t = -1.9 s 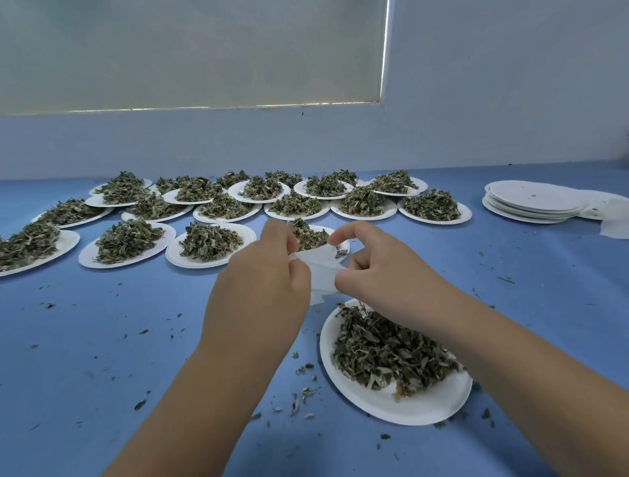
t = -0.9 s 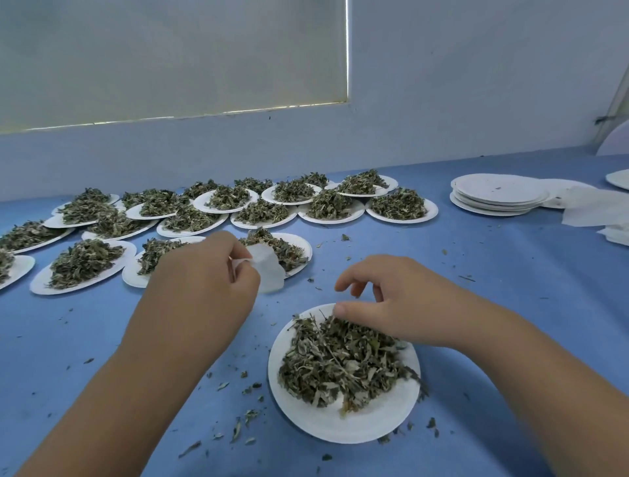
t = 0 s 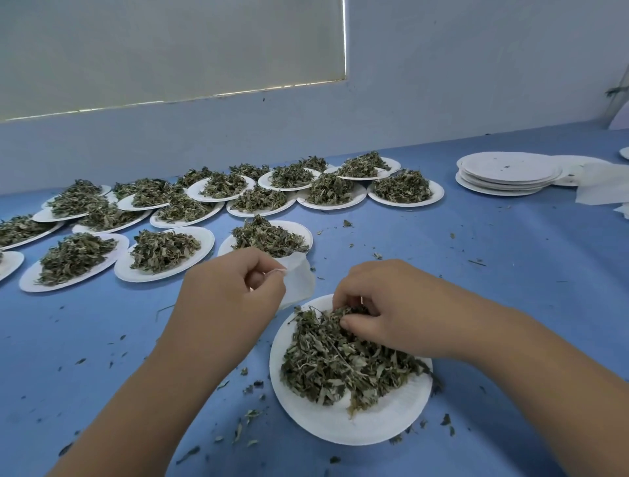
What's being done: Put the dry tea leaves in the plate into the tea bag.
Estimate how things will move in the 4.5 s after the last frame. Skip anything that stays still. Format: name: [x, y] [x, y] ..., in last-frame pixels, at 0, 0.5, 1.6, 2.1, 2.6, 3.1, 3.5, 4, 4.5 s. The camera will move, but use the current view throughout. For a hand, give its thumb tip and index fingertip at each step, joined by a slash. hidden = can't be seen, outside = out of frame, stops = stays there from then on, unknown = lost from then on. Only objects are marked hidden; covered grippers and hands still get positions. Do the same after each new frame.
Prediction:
white translucent tea bag: [297, 278] [316, 287] [227, 283] [235, 282] [320, 290] [318, 294] [310, 297] stops
left hand: [276, 273]/[286, 286] [305, 283]/[307, 300] [306, 287]/[313, 298] [316, 289]/[322, 301] [318, 286]/[322, 300] [304, 285]/[310, 301] [296, 278]/[302, 299] [298, 282]/[308, 296] [303, 278]/[311, 293]
right hand: [333, 315]/[326, 311] [340, 288]/[339, 291] [314, 305]/[287, 270] [317, 295]/[302, 264] [318, 293]/[323, 281] [307, 324]/[340, 276] [310, 326]/[324, 281] [307, 315]/[306, 280] [307, 311]/[302, 295]

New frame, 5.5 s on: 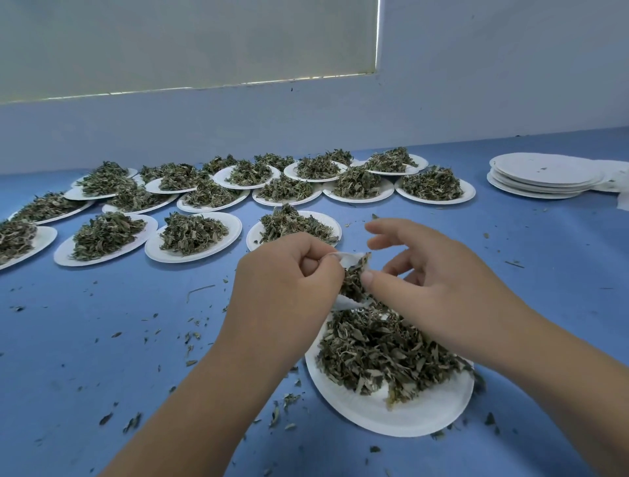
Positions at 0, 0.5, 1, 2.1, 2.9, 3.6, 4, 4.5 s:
white translucent tea bag: [350, 280] [351, 287] [350, 279] [326, 271] [359, 284] [354, 305] [335, 279] [342, 281]
left hand: [337, 256]/[344, 274] [343, 258]/[353, 275] [343, 253]/[357, 262] [306, 248]/[317, 261] [344, 272]/[358, 285] [346, 271]/[363, 283] [329, 246]/[337, 259] [335, 254]/[346, 266]
right hand: [360, 275]/[352, 225] [352, 283]/[340, 285] [333, 309]/[325, 315] [339, 345]/[325, 350] [346, 299]/[357, 277] [349, 297]/[349, 298] [336, 342]/[352, 247] [356, 285]/[357, 268]

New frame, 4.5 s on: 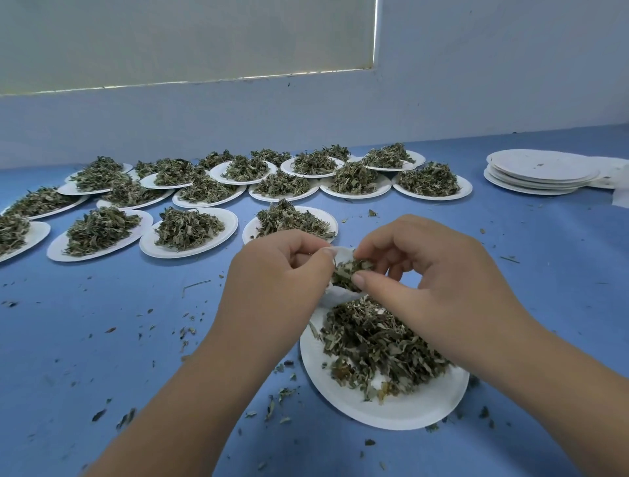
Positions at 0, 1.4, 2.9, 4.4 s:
white translucent tea bag: [338, 275] [344, 276] [256, 276] [361, 301]
left hand: [331, 248]/[342, 261] [326, 248]/[342, 259] [350, 272]/[362, 285] [354, 265]/[372, 275]
right hand: [352, 279]/[354, 262] [406, 357]/[378, 299] [357, 304]/[360, 282] [357, 277]/[368, 270]

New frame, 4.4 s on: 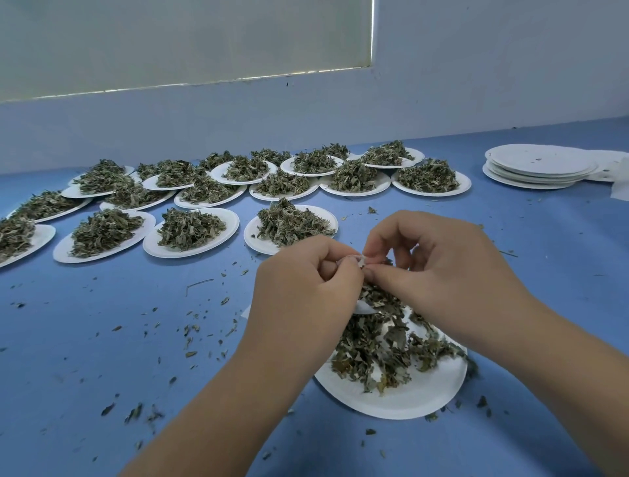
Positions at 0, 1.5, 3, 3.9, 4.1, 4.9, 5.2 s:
white translucent tea bag: [360, 295] [353, 290] [347, 277] [320, 252] [321, 252] [349, 265] [340, 263]
bunch of dry tea leaves: [385, 349] [385, 349] [385, 349] [385, 349] [367, 341] [407, 300] [432, 295]
left hand: [352, 260]/[369, 269] [347, 253]/[361, 259] [337, 241]/[353, 245] [297, 220]/[313, 226] [298, 222]/[317, 225] [328, 252]/[346, 258] [316, 240]/[335, 246]
right hand: [355, 272]/[365, 264] [352, 284]/[343, 277] [326, 315]/[341, 313] [382, 375]/[329, 330] [373, 366]/[333, 347] [388, 315]/[374, 302] [432, 312]/[400, 297]

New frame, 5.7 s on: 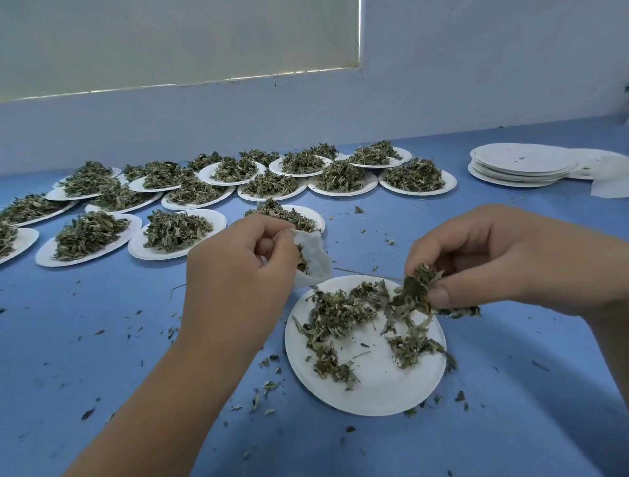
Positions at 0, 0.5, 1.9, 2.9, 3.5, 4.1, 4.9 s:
white translucent tea bag: [311, 259] [320, 268] [351, 279] [347, 279] [342, 288] [333, 280] [329, 271]
bunch of dry tea leaves: [421, 290] [427, 285] [363, 279] [352, 296] [351, 333] stops
left hand: [287, 234]/[305, 240] [298, 243]/[314, 250] [343, 266]/[356, 273] [336, 265]/[352, 275] [330, 262]/[348, 269] [324, 248]/[337, 254] [315, 241]/[329, 244]
right hand: [439, 314]/[407, 296] [447, 304]/[412, 288] [352, 282]/[347, 269] [344, 281]/[322, 271] [336, 300]/[323, 270] [358, 279]/[334, 267] [426, 350]/[424, 342]

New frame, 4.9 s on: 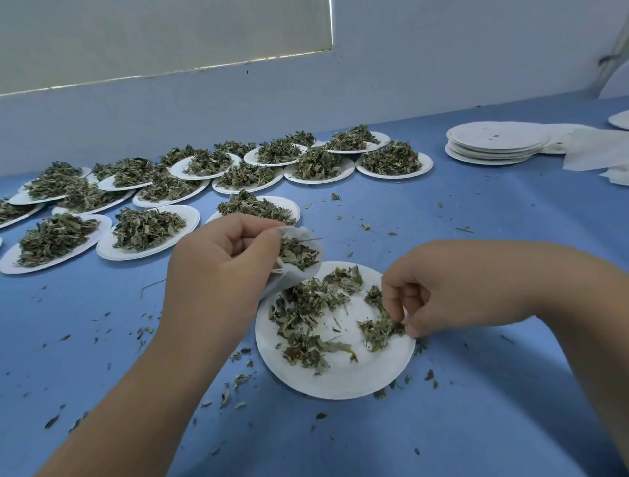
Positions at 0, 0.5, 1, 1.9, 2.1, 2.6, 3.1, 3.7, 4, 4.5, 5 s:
white translucent tea bag: [293, 259] [295, 259] [255, 241] [237, 229] [235, 230] [243, 231] [247, 234] [249, 235] [247, 233] [255, 231] [258, 238]
bunch of dry tea leaves: [316, 317] [316, 317] [316, 317] [279, 323] [288, 329] [291, 339] [297, 336] [315, 335] [304, 324] [304, 322] [315, 302]
left hand: [277, 228]/[291, 231] [279, 228]/[293, 230] [236, 203]/[252, 202] [209, 193]/[222, 188] [209, 196]/[223, 190] [217, 195]/[231, 193] [221, 197]/[235, 196] [221, 200]/[234, 198] [219, 199]/[235, 198] [224, 205]/[241, 202] [230, 217]/[249, 219]
right hand: [396, 332]/[394, 324] [364, 327]/[376, 319] [325, 292]/[315, 249] [259, 357]/[262, 296] [272, 362]/[271, 307] [274, 352]/[255, 326] [272, 345]/[254, 319] [299, 337]/[284, 333] [283, 353]/[276, 295] [292, 338]/[288, 329] [306, 314]/[290, 281]

